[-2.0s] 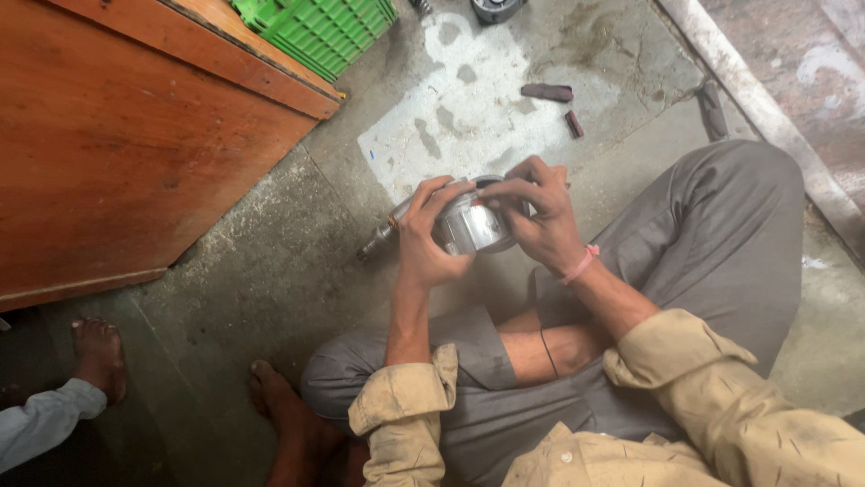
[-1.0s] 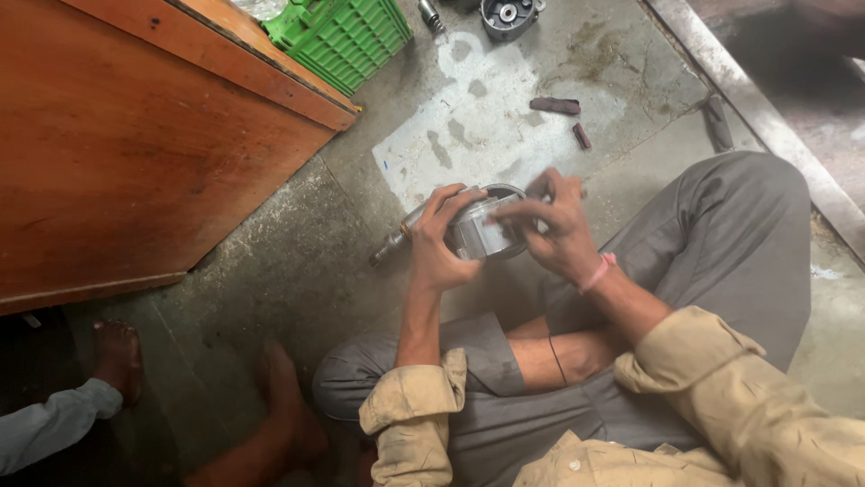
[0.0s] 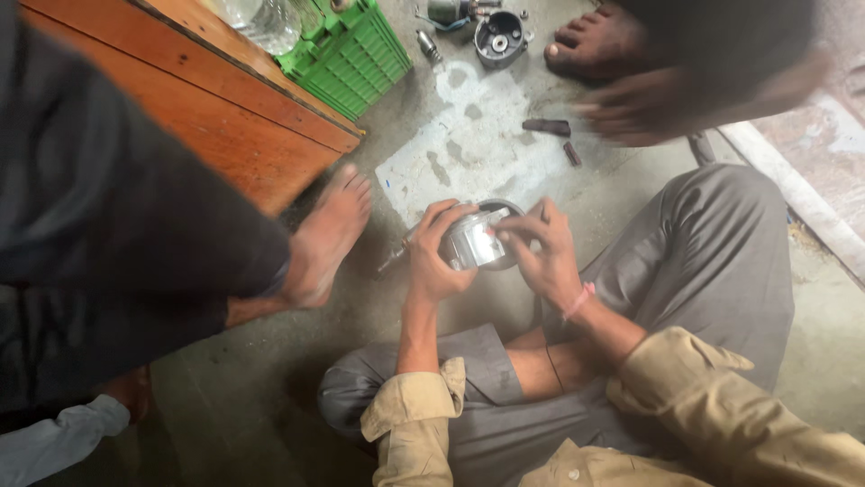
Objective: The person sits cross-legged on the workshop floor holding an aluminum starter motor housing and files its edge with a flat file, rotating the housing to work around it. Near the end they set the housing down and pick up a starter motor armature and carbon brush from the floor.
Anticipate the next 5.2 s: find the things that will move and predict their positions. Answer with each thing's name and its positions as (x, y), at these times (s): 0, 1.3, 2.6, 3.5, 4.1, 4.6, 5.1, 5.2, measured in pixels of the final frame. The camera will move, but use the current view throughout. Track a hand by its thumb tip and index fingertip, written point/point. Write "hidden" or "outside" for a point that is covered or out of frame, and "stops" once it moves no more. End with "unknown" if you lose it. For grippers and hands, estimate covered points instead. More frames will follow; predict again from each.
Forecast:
small reddish sandpaper piece: (492, 230) (489, 209) (505, 218) (513, 213) (523, 219) (524, 223) (517, 227) (516, 227)
left hand: (472, 254)/(473, 207) (474, 253)/(474, 203) (479, 248)/(477, 199) (481, 251)/(480, 200) (490, 246)/(485, 198) (488, 247)/(484, 200) stops
right hand: (502, 236)/(496, 223) (502, 223)/(500, 212) (512, 226)/(506, 215) (532, 233)/(516, 217) (528, 230)/(523, 215) (528, 236)/(519, 226) stops

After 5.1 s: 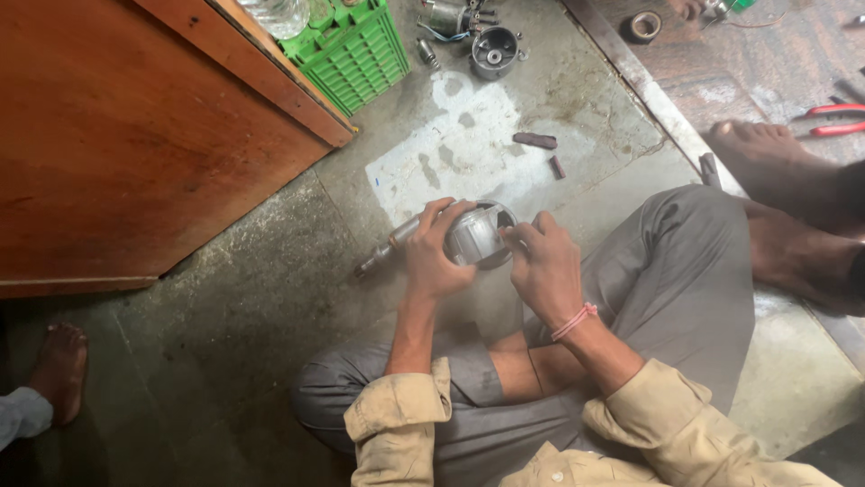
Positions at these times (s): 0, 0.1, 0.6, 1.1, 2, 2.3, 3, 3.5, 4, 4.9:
small reddish sandpaper piece: (503, 233) (502, 233) (505, 231) (510, 204) (493, 248) (492, 243) (497, 243) (493, 242) (486, 246) (488, 249)
right hand: (507, 240)/(511, 239) (511, 241)/(506, 234) (513, 243)/(506, 232) (515, 210)/(517, 201) (506, 249)/(510, 241) (505, 248)/(497, 240) stops

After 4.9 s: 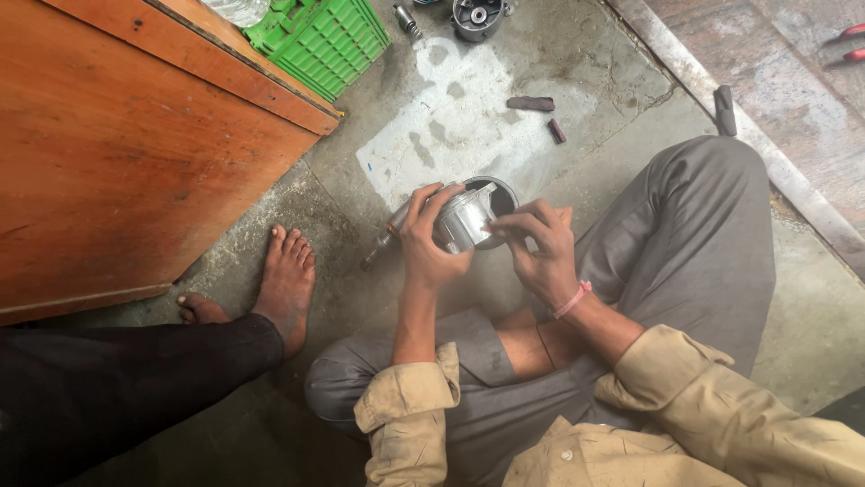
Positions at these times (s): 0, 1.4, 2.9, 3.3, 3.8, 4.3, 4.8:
aluminum starter motor housing: (473, 216) (478, 213) (490, 207) (484, 209) (487, 202) (495, 198) (490, 203)
small reddish sandpaper piece: (489, 226) (495, 210) (546, 216) (552, 206) (550, 205) (554, 196) (551, 195)
left hand: (466, 235)/(461, 184) (475, 228)/(464, 181) (503, 229)/(453, 153) (486, 224)/(438, 152) (498, 223)/(433, 155) (498, 220)/(455, 153) (494, 220)/(463, 155)
right hand: (506, 226)/(495, 221) (508, 223)/(504, 211) (554, 226)/(550, 213) (559, 216)/(557, 205) (556, 212)/(549, 201) (562, 204)/(554, 199) (559, 202)/(552, 198)

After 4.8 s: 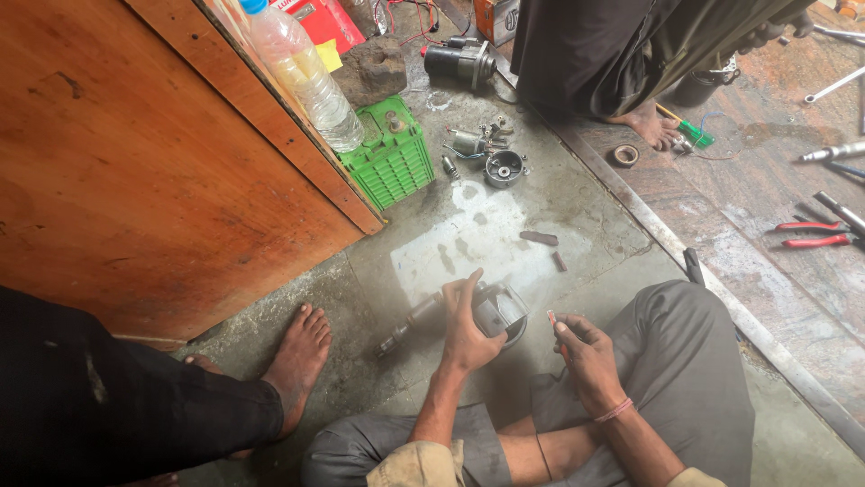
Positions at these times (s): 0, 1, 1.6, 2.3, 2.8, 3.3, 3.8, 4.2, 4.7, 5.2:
small reddish sandpaper piece: (551, 318) (516, 307) (508, 306) (507, 316) (507, 320) (509, 303) (503, 310) (505, 319) (514, 326) (508, 317)
left hand: (500, 330)/(480, 269) (514, 337)/(494, 287) stops
right hand: (559, 325)/(552, 321) (525, 309)/(524, 300) (520, 314)/(513, 306) (523, 324)/(510, 316) (526, 323)/(507, 317) (519, 314)/(510, 308) (519, 315)/(510, 307) (526, 323)/(510, 319) stops

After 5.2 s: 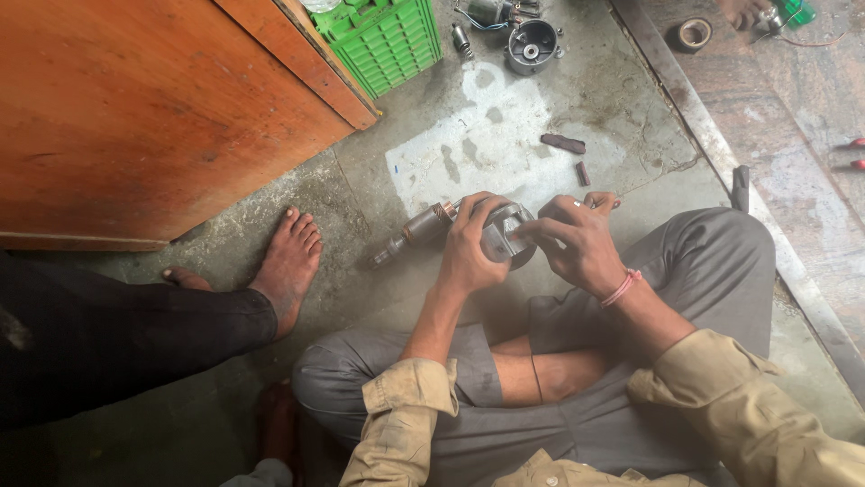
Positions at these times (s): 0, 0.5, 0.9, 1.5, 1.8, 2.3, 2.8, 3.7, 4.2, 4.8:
right hand: (535, 244)/(519, 240) (535, 246)/(522, 242) (530, 243)/(521, 240) (530, 238)/(521, 232) (529, 236)/(523, 227) (530, 244)/(520, 237) (526, 240)/(520, 229) (525, 246)/(517, 240) (517, 251)/(510, 245) (525, 244)/(512, 239)

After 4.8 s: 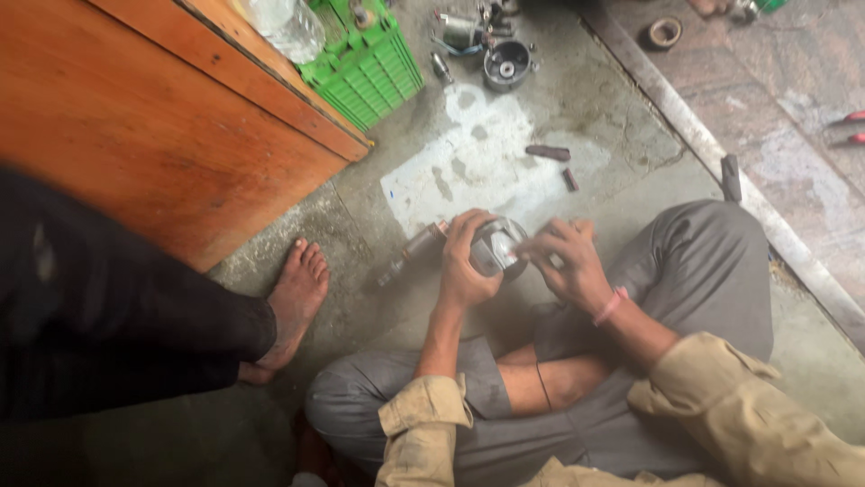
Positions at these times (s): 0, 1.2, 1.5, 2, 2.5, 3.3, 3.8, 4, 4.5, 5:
small reddish sandpaper piece: (516, 253) (515, 260) (515, 242) (511, 247) (520, 245) (533, 240) (526, 243) (521, 234) (523, 237) (516, 246)
left hand: (499, 261)/(493, 217) (512, 258)/(495, 215) (510, 253)/(496, 213) (518, 256)/(504, 211) (521, 249)/(504, 209) (510, 248)/(488, 200) (504, 251)/(485, 202) stops
right hand: (524, 253)/(511, 250) (528, 261)/(515, 259) (532, 248)/(519, 243) (540, 251)/(511, 251) (532, 255)/(501, 248) (546, 248)/(534, 238) (538, 252)/(527, 241) (535, 245)/(525, 234) (533, 242)/(525, 236) (529, 251)/(518, 242)

